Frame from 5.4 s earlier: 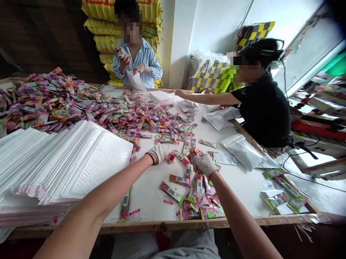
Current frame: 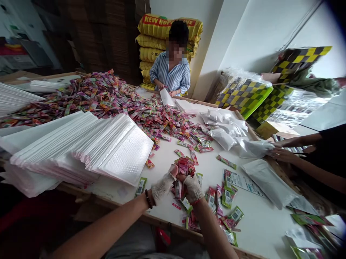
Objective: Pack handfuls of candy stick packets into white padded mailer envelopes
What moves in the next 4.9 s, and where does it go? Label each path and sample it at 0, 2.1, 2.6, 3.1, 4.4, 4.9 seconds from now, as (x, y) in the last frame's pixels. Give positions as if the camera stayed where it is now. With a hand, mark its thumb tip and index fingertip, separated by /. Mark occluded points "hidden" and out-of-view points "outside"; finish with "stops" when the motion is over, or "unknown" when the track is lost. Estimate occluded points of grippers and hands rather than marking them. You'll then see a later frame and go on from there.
handful of candy stick packets: (183, 169) (184, 183) (180, 185) (182, 191) (199, 139) hidden
white padded mailer envelope: (129, 155) (163, 163) (163, 163) (164, 164) (187, 147) (186, 142)
left hand: (178, 166)/(185, 168) (181, 181)/(182, 179) (175, 181)/(176, 182) (181, 183)/(184, 179) (187, 134)/(185, 138) unknown
right hand: (179, 175)/(180, 170) (178, 189)/(179, 180) (177, 185)/(179, 183) (183, 188)/(181, 182) unknown

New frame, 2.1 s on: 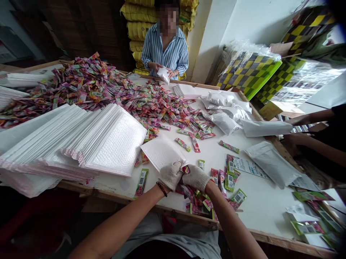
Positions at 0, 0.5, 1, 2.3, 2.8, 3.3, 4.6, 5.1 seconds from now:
handful of candy stick packets: (185, 171) (182, 173) (184, 179) (199, 125) hidden hidden hidden hidden
white padded mailer envelope: (163, 153) (164, 153) (164, 154) (187, 135) (186, 130) (179, 154) (177, 165) (175, 164)
left hand: (182, 169)/(183, 167) (176, 170)/(178, 171) (182, 172)/(186, 167) (187, 121)/(185, 126) unknown

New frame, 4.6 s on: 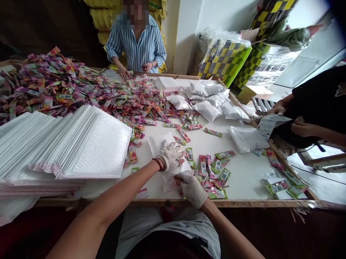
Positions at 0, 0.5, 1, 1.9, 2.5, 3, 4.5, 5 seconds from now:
white padded mailer envelope: (167, 158) (164, 158) (163, 159) (161, 154) (214, 101) stops
handful of candy stick packets: hidden hidden hidden hidden hidden hidden (179, 143) (185, 130)
right hand: (177, 179)/(173, 180) (174, 180)/(172, 178) (180, 202)/(172, 196) unknown

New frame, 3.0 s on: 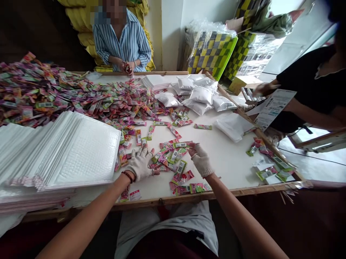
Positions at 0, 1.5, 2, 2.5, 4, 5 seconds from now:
handful of candy stick packets: hidden (170, 141) (175, 127) (181, 136) (194, 156) (170, 157)
left hand: (156, 166)/(153, 151) (165, 152)/(164, 147) (157, 160)/(156, 150) (163, 173)/(166, 164) (168, 181)/(170, 176) (133, 158)/(133, 153)
right hand: (189, 150)/(187, 146) (173, 141)/(170, 136) (173, 129)/(174, 125) (181, 141)/(179, 138) (192, 165)/(192, 161) (171, 158)/(166, 154)

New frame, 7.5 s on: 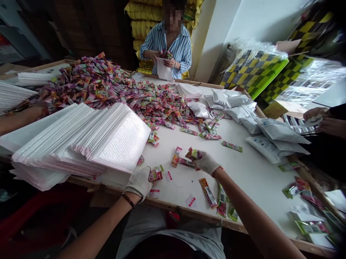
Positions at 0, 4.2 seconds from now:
handful of candy stick packets: (194, 155) (186, 174)
white padded mailer envelope: (124, 140) (166, 152)
left hand: (152, 181)/(149, 175) (184, 163)/(184, 168)
right hand: (193, 162)/(192, 159) (183, 176)/(185, 172)

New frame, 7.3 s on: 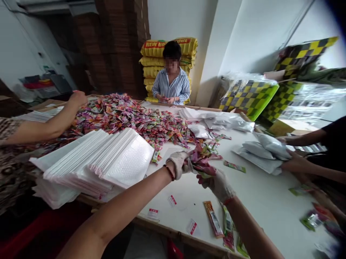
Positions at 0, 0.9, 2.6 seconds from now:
white padded mailer envelope: (190, 167) (189, 159) (184, 214)
right hand: (202, 167)/(200, 170) (210, 148)/(218, 159) unknown

